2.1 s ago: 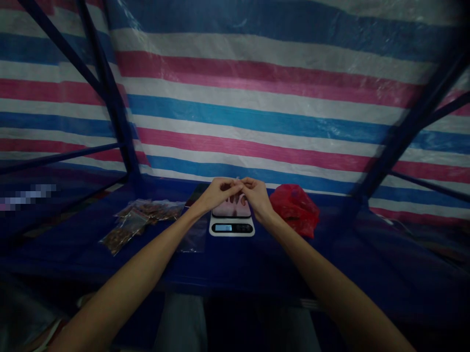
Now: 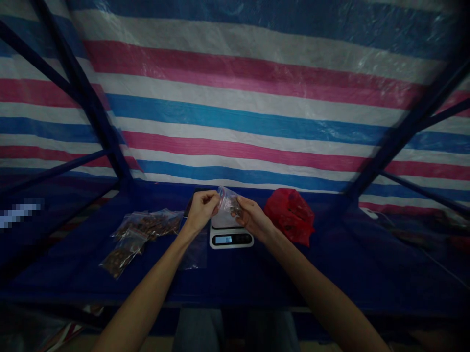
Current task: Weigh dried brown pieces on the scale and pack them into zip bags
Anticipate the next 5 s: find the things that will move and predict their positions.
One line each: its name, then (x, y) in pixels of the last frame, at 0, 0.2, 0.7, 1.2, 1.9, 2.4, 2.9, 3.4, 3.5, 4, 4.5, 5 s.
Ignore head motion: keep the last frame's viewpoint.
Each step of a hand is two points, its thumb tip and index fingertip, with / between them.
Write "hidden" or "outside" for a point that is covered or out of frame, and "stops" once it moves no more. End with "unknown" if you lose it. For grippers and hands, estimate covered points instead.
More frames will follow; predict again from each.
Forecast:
small zip bag of brown pieces: (228, 203) (229, 201) (314, 193) (298, 202) (299, 187) (196, 241) (195, 254) stops
small zip bag of brown pieces: (168, 222) (168, 222) (168, 222) (168, 222) (168, 222) (168, 222) (168, 222) (173, 198) (181, 195) (232, 200) (243, 220) (241, 232)
left hand: (222, 194)/(214, 208) (219, 190)/(213, 206) (203, 179)/(201, 193) (199, 183)/(199, 198) (211, 191)/(209, 201) (199, 245)/(200, 236) (179, 255)/(189, 261) (178, 234)/(186, 230) (177, 219)/(181, 212) (232, 190)/(225, 174) (227, 193)/(224, 207) (247, 216)/(235, 219)
right hand: (237, 198)/(232, 199) (240, 194)/(235, 195) (326, 190)/(323, 192) (298, 202)/(297, 201) (309, 186)/(303, 185) (198, 284)/(190, 268) (171, 217)/(161, 212) (181, 189)/(177, 192) (187, 187)/(185, 189) (240, 187)/(234, 188) (235, 205)/(237, 215) (234, 210)/(239, 215)

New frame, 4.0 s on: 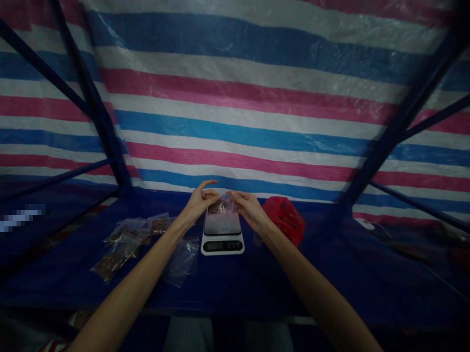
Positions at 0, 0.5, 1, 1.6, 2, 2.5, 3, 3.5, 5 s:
small zip bag of brown pieces: (221, 204) (230, 223) (228, 234) (232, 227) (225, 221) (228, 217) (227, 213) (224, 211) (306, 204)
left hand: (223, 196)/(218, 182) (218, 199)/(215, 212) (236, 221)/(225, 224) (230, 216)/(228, 221) (227, 214)/(226, 222) (225, 214)/(221, 221) (220, 209)/(221, 215) (219, 202)/(220, 210) (274, 209)/(277, 208)
right hand: (231, 193)/(226, 194) (225, 210)/(228, 220) (224, 215)/(229, 220) (226, 210)/(230, 217) (227, 213)/(227, 220) (233, 212)/(234, 215) (233, 213)/(231, 208) (232, 207)/(229, 202) (318, 202)/(313, 202)

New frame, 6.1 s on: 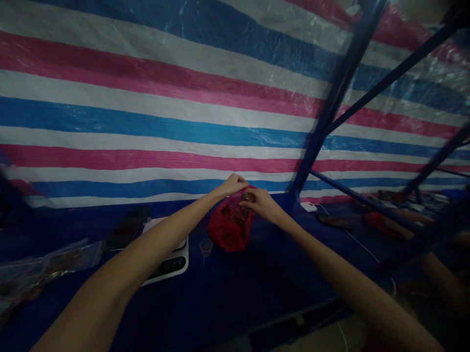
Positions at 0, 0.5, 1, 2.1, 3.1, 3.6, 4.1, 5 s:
small zip bag of brown pieces: (243, 199) (237, 203) (208, 204) (101, 306) stops
small zip bag of brown pieces: (72, 259) (72, 259) (72, 259) (72, 259) (176, 232) (175, 233) (174, 232) (175, 226)
left hand: (247, 185)/(247, 187) (168, 182)/(171, 176) (109, 217)/(114, 215) (4, 225)/(9, 219) (174, 217)/(169, 229) (169, 231)/(170, 240) (169, 231)/(170, 239) (162, 232)/(158, 238)
right hand: (239, 203)/(243, 202) (241, 200)/(238, 202) (213, 209)/(201, 203) (93, 254)/(86, 259) (162, 220)/(171, 221) (162, 230)/(170, 231) (168, 227)/(167, 231) (178, 225)/(178, 226)

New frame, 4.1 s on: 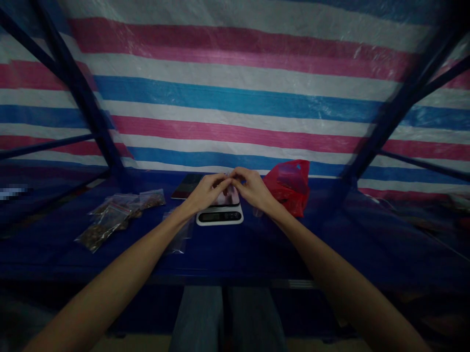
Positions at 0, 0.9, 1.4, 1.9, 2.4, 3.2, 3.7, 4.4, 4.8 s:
small zip bag of brown pieces: (230, 190) (230, 186) (226, 182) (227, 179) (225, 178) (295, 175) (291, 173) (192, 199) (171, 231)
left hand: (233, 181)/(230, 191) (223, 185)/(219, 190) (223, 182)/(222, 185) (228, 176)/(222, 181) (225, 172)/(220, 175) (209, 161)/(216, 159) (208, 163)/(215, 161) (171, 162)/(177, 158) (156, 229)/(168, 223)
right hand: (230, 180)/(228, 184) (236, 181)/(237, 182) (229, 184)/(227, 178) (229, 180)/(231, 170) (231, 173)/(231, 176) (306, 174)/(307, 175) (294, 164)/(296, 167) (202, 211)/(191, 203) (151, 216)/(172, 216)

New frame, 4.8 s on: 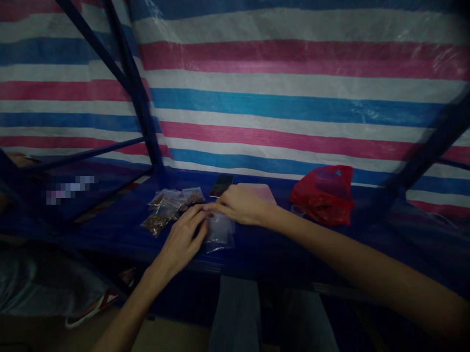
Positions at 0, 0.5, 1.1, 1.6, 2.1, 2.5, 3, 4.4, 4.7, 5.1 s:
small zip bag of brown pieces: (220, 226) (220, 211) stops
small zip bag of brown pieces: (193, 197) (186, 194) (261, 170) (273, 181) (270, 184) (271, 187) (270, 187) (272, 170) (333, 157) (337, 180)
left hand: (209, 222)/(217, 218) (221, 234)/(224, 216) (267, 169)/(258, 177) (282, 182)/(270, 186) (277, 189)/(265, 191) (275, 179)/(268, 187) (274, 181)/(272, 188) (260, 166)/(258, 177) (258, 166)/(258, 169) (252, 167)/(252, 165)
right hand: (206, 210)/(218, 212) (194, 191)/(191, 191) (270, 169)/(267, 160) (275, 173)/(274, 180) (270, 179)/(270, 183) (271, 180)/(270, 184) (271, 183)/(268, 185) (283, 168)/(274, 172) (345, 160)/(331, 161) (344, 182)/(345, 186)

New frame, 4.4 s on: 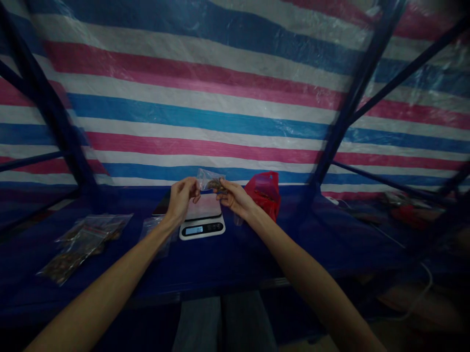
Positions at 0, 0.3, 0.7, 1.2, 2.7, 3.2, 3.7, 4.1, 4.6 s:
small zip bag of brown pieces: (211, 182) (259, 166) (267, 185) (264, 187) (263, 188) (267, 189) (266, 187) (266, 185) (231, 194)
left hand: (197, 179)/(197, 190) (196, 180)/(197, 182) (191, 180)/(192, 179) (191, 180)/(192, 178) (192, 180)/(194, 179) (194, 181)/(197, 180) (193, 179)/(196, 178) (195, 179)/(196, 178) (226, 192)/(224, 197)
right hand: (220, 179)/(214, 183) (265, 169)/(259, 169) (271, 186)/(273, 189) (264, 186)/(266, 186) (262, 186)/(268, 190) (267, 187)/(268, 192) (266, 186)/(268, 189) (270, 181)/(267, 183) (228, 194)/(229, 187)

